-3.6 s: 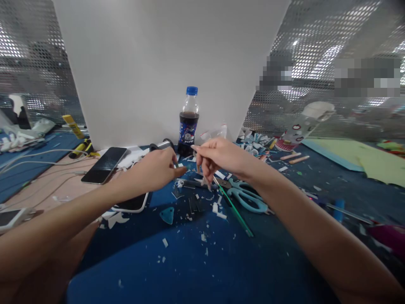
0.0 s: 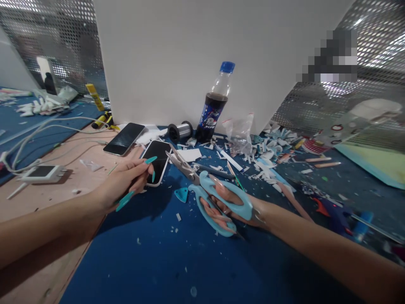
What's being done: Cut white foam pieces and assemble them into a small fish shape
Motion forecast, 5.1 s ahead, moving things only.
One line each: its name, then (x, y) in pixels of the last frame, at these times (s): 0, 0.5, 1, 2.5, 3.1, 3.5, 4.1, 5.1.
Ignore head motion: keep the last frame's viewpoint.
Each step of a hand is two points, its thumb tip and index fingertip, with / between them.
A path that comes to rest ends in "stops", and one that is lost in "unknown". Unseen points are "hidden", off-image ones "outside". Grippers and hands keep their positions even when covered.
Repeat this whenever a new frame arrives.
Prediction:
light blue scissors: (210, 188) (203, 184) (262, 171) (271, 175) stops
teal and white triangular foam fish head: (182, 195) (182, 195) (182, 195) (180, 195) (192, 226) (203, 267) (189, 261) (193, 205)
left hand: (152, 161)/(152, 173) (152, 162)/(152, 174) (149, 162)/(149, 174) (186, 204)/(177, 187) (199, 232)/(190, 217) (212, 299)/(210, 257) (200, 275)/(188, 247) (197, 211)/(189, 200)

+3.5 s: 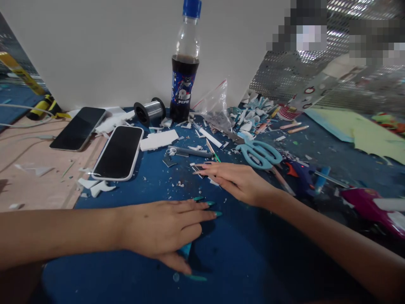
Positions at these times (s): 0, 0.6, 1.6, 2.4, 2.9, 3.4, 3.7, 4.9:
teal and white triangular foam fish head: (185, 250) (169, 249) (172, 191) (168, 185) (168, 185) (166, 175) (164, 186) (169, 182)
dark blue hot glue gun: (300, 175) (300, 175) (300, 175) (300, 175) (305, 166) (300, 154) (236, 159) (252, 129)
left hand: (194, 279)/(192, 238) (180, 261)/(167, 236) (177, 196)/(167, 186) (173, 191)/(165, 184) (171, 189)/(164, 183) (166, 178)/(165, 172) (172, 190)/(161, 177) (170, 188)/(172, 174)
right hand: (213, 179)/(197, 174) (215, 179)/(200, 175) (233, 155)/(243, 172) (287, 155)/(319, 165) (291, 169)/(296, 165) (265, 164)/(297, 174) (225, 170)/(245, 182) (241, 142)/(262, 155)

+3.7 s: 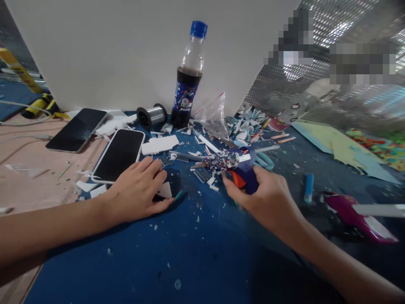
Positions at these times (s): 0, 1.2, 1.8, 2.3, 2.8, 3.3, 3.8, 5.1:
teal and white triangular foam fish head: (165, 191) (171, 186) (172, 181) (171, 177) (171, 178) (171, 177) stops
dark blue hot glue gun: (239, 166) (255, 140) (238, 157) (225, 165) (223, 165) stops
left hand: (173, 195)/(161, 181) (173, 193)/(174, 179) (176, 185)/(175, 174) (179, 185)/(174, 170) (178, 186)/(173, 172) (179, 186)/(174, 172) (178, 185)/(174, 171) (174, 177)/(170, 172)
right hand: (225, 176)/(243, 188) (240, 150)/(259, 163) (227, 167)/(242, 174) (225, 174)/(232, 180) (224, 176)/(232, 184) (227, 176)/(233, 185) (227, 175)/(233, 186) (226, 175)/(226, 177)

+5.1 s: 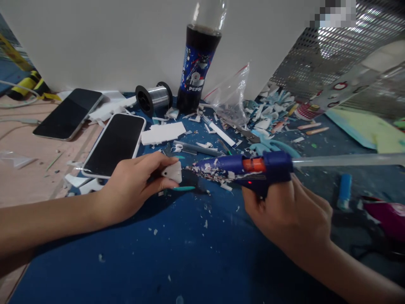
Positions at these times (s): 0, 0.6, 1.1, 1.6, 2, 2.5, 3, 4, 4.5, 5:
teal and white triangular foam fish head: (173, 172) (178, 188) (176, 187) stops
dark blue hot glue gun: (248, 168) (323, 152) (318, 160) (322, 173) (328, 177) (343, 189) stops
left hand: (179, 176)/(174, 168) (181, 195)/(186, 179) (180, 192)/(180, 179) (180, 193)/(176, 168) (181, 195)/(170, 166) (175, 194)/(167, 170) (178, 186)/(169, 168) (168, 176)/(170, 170) (152, 173)/(160, 151) (173, 171)/(156, 207)
right hand: (247, 176)/(248, 178) (307, 158)/(310, 169) (295, 175)/(299, 168) (323, 159)/(329, 165) (271, 162)/(275, 166) (246, 155)/(243, 166) (233, 151)/(246, 162) (252, 150)/(279, 175) (255, 123)/(303, 184) (205, 131)/(242, 201)

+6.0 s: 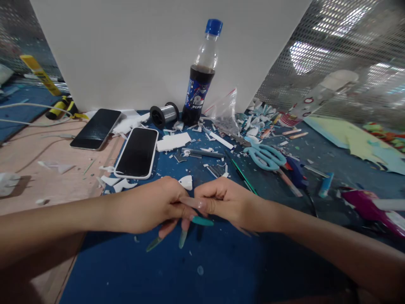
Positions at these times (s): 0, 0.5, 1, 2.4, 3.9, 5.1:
left hand: (200, 211)/(184, 233) (204, 230)/(175, 254) (206, 240)/(173, 262) (180, 222)/(184, 228) (183, 218)/(179, 205) (185, 226)/(180, 207)
right hand: (186, 205)/(206, 220) (179, 208)/(205, 221) (184, 225)/(201, 242) (197, 176)/(208, 189) (199, 178)/(213, 189) (198, 178)/(212, 188)

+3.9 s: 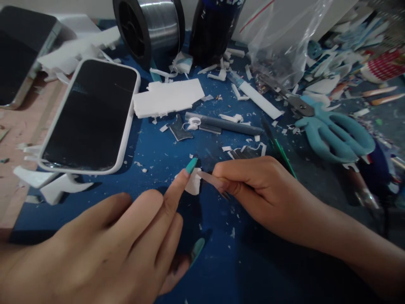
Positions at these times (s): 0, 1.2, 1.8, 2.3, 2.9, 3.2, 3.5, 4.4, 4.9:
left hand: (178, 245)/(172, 216) (181, 255)/(175, 216) (187, 247)/(171, 208) (184, 248)/(168, 204) (181, 249)/(168, 203) (182, 246)/(169, 204) (175, 244)/(171, 203) (184, 245)/(167, 207) (183, 248)/(166, 207)
right hand: (213, 175)/(240, 202) (211, 177)/(239, 201) (212, 184)/(224, 204) (219, 185)/(231, 208) (221, 185)/(233, 208) (219, 182)/(227, 203) (218, 182)/(224, 200) (218, 182)/(226, 201) (218, 181)/(220, 195)

